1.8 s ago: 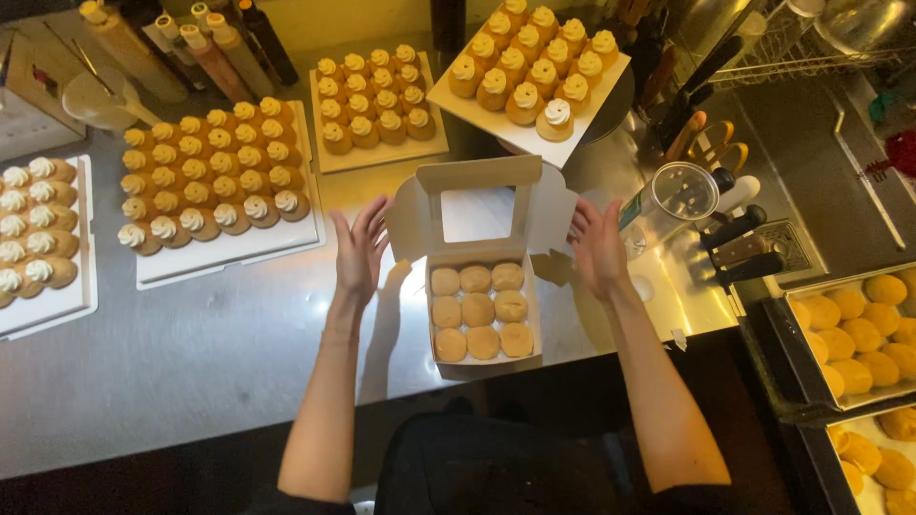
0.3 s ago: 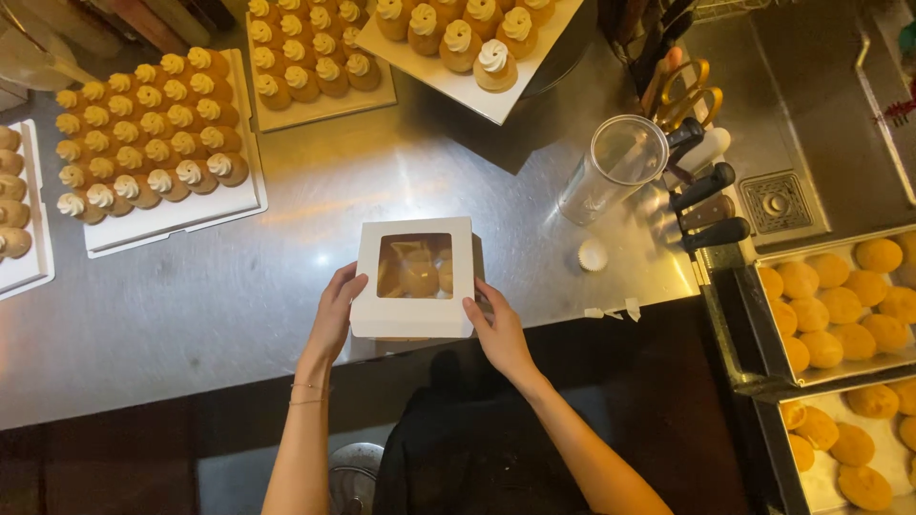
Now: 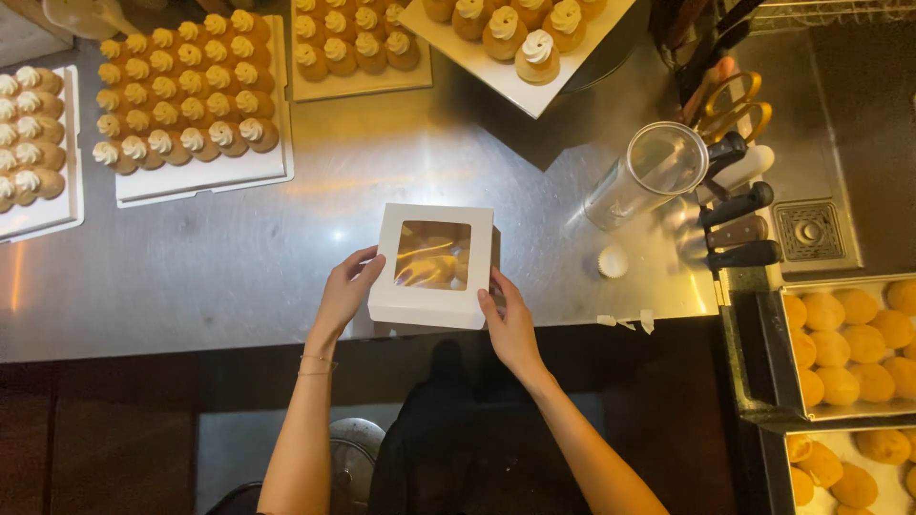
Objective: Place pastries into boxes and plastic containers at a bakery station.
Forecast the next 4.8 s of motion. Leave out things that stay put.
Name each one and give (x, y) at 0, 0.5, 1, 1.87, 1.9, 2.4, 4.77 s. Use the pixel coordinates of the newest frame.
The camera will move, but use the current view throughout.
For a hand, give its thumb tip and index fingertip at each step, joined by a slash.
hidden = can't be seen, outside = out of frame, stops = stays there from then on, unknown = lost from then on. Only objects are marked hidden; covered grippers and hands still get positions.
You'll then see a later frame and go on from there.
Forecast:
left hand: (379, 260)/(379, 249) (379, 283)/(373, 258) (371, 300)/(373, 269) (422, 307)/(420, 294) (422, 306)/(420, 294) (426, 315)/(424, 300) (357, 417)/(370, 397)
right hand: (482, 293)/(493, 269) (478, 319)/(492, 276) (476, 315)/(481, 283) (477, 314)/(483, 287) (478, 315)/(484, 288) (480, 319)/(478, 295) outside

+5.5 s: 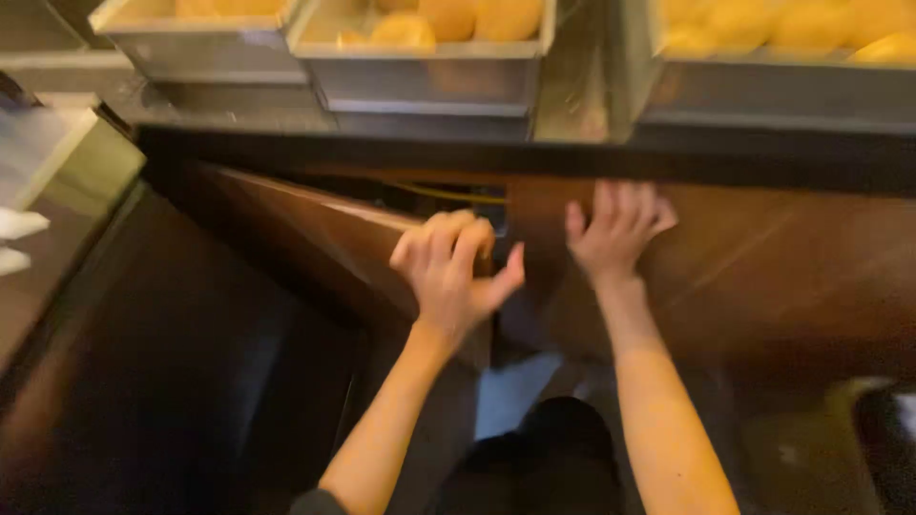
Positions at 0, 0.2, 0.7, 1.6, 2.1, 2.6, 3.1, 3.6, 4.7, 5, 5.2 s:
wooden cabinet door: (369, 265) (337, 291) (264, 350) stops
wooden cabinet door: (666, 279) (671, 276) (688, 367) outside stops
brown cardboard box: hidden (515, 246) (515, 246) (533, 222) (544, 228) (540, 250) stops
stack of black plastic trays: hidden hidden hidden hidden hidden (693, 351) (596, 386) (573, 374) (566, 395) (565, 389) (556, 374)
black plastic tray: hidden hidden hidden hidden hidden hidden hidden hidden (614, 390) (610, 382) (590, 374)
right hand: (572, 204)/(603, 182) (626, 179)/(662, 135) (739, 283)/(734, 253) (683, 224)/(689, 211) (682, 164)/(684, 147) (690, 417)/(719, 434) (601, 456)/(597, 432) (591, 449)/(584, 425) (576, 493)/(570, 452) (579, 465)/(572, 438) (571, 434)/(569, 427)

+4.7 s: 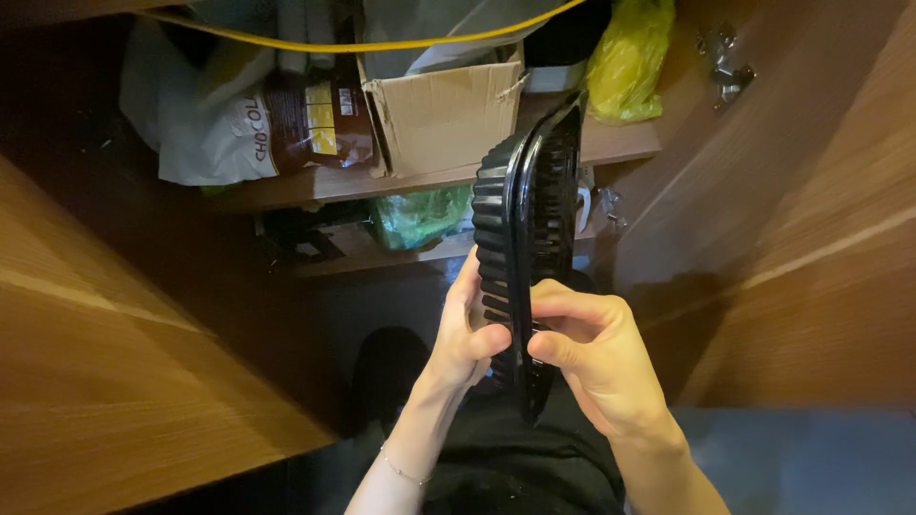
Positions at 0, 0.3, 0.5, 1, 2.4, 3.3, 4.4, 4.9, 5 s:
stack of black plastic trays: (504, 257) (501, 254) (488, 256) (330, 149) hidden hidden hidden hidden hidden
black plastic tray: (551, 236) (545, 231) (522, 246) (568, 289) (616, 172) (670, 114) (659, 115) (717, 241) (688, 409)
clear plastic lid: hidden hidden hidden hidden hidden hidden hidden (528, 258) (560, 394)
left hand: (502, 336)/(507, 235) (504, 330)/(505, 228) (516, 322)/(497, 246) (282, 147)/(276, 151) (528, 127)/(524, 120) (547, 102)/(543, 94) (579, 161)/(584, 146) (460, 264)/(444, 276) (497, 338)/(479, 348)
right hand: (535, 347)/(520, 312) (532, 325)/(519, 302) (516, 312)/(512, 307) (608, 289)/(606, 284) (628, 109)/(591, 98) (632, 60)/(603, 59) (624, 64)/(616, 95) (642, 146)/(568, 190) (590, 373)/(523, 360)

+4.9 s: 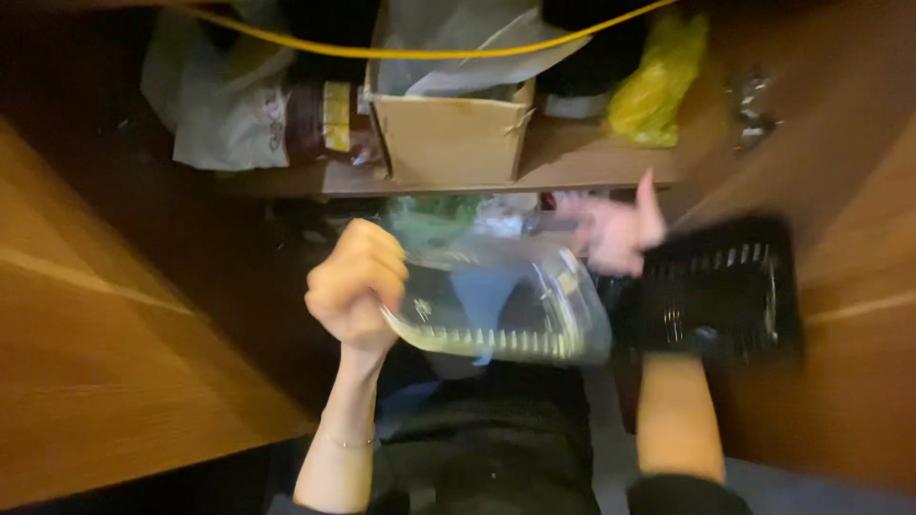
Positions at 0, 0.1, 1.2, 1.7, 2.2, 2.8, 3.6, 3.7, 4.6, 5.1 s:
wooden cabinet door: (852, 329) (852, 329) (852, 329) (752, 218) (528, 117) hidden hidden hidden hidden hidden
black plastic tray: (708, 290) (648, 463) (705, 491) (736, 506) outside (865, 419) outside outside hidden hidden
clear plastic lid: (494, 298) (521, 432) (671, 367) (741, 337) outside (844, 359) outside outside hidden hidden
crumpled clear plastic wrapper: hidden hidden (307, 112) hidden hidden (808, 339) hidden hidden hidden hidden
left hand: (423, 297)/(409, 305) (458, 370)/(443, 375) (326, 192)/(302, 185) unknown
right hand: (644, 183)/(564, 218) (555, 411)/(494, 386) (678, 328)/(666, 327) (804, 353)/(771, 358) outside/(895, 458) (855, 372)/(852, 378) outside outside unknown

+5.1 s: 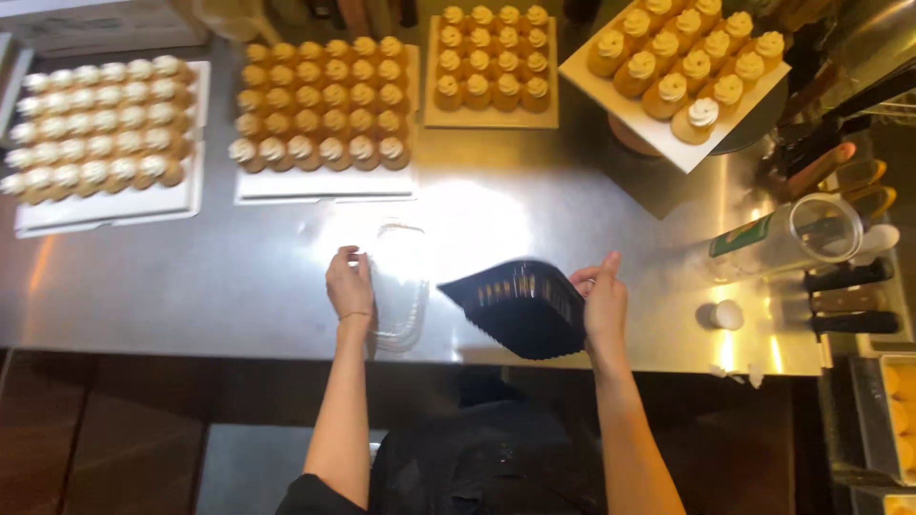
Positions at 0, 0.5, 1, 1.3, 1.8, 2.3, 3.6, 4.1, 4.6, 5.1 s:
black plastic tray: (518, 306) (505, 233) (492, 271) (504, 286) (633, 337) (651, 372) (654, 253) (634, 243) (623, 258) (642, 282)
clear plastic lid: (396, 283) (395, 261) stops
left hand: (366, 257)/(354, 251) (507, 248)/(492, 205) (483, 269)/(505, 250) (485, 315)/(515, 254) (609, 380)/(640, 310) (608, 356)/(651, 343) (662, 300)/(660, 286) (652, 305)/(647, 285) (623, 291)/(603, 294) (562, 284)/(553, 279)
right hand: (613, 257)/(571, 286) (520, 259)/(511, 256) (498, 286)/(482, 273) (527, 313)/(502, 294) (637, 365)/(613, 335) (827, 390)/(870, 366) (624, 310)/(693, 262) (598, 317)/(671, 259) (634, 298)/(643, 254) (680, 285)/(689, 274)

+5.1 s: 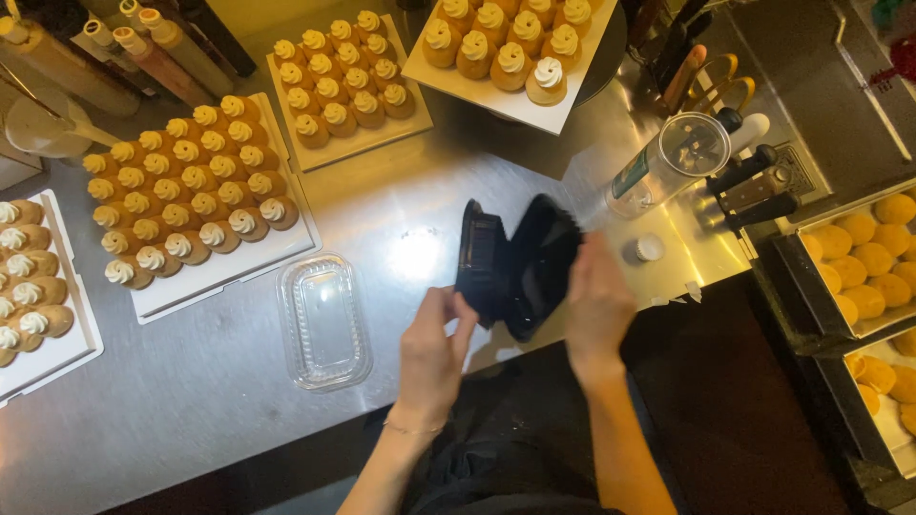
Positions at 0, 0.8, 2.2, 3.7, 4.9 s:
black plastic tray: (544, 265) (537, 261) (492, 250) stops
black plastic tray: (481, 265) (406, 269) (446, 251) hidden hidden
small white paper liner: hidden hidden (623, 247) (842, 390) (909, 474)
left hand: (465, 301)/(454, 300) (409, 259)/(435, 229) (630, 249)/(630, 232) (843, 390)/(851, 382) (914, 480)/(908, 466)
right hand: (579, 253)/(585, 239) (561, 261)/(587, 239) (621, 262)/(629, 257) outside outside

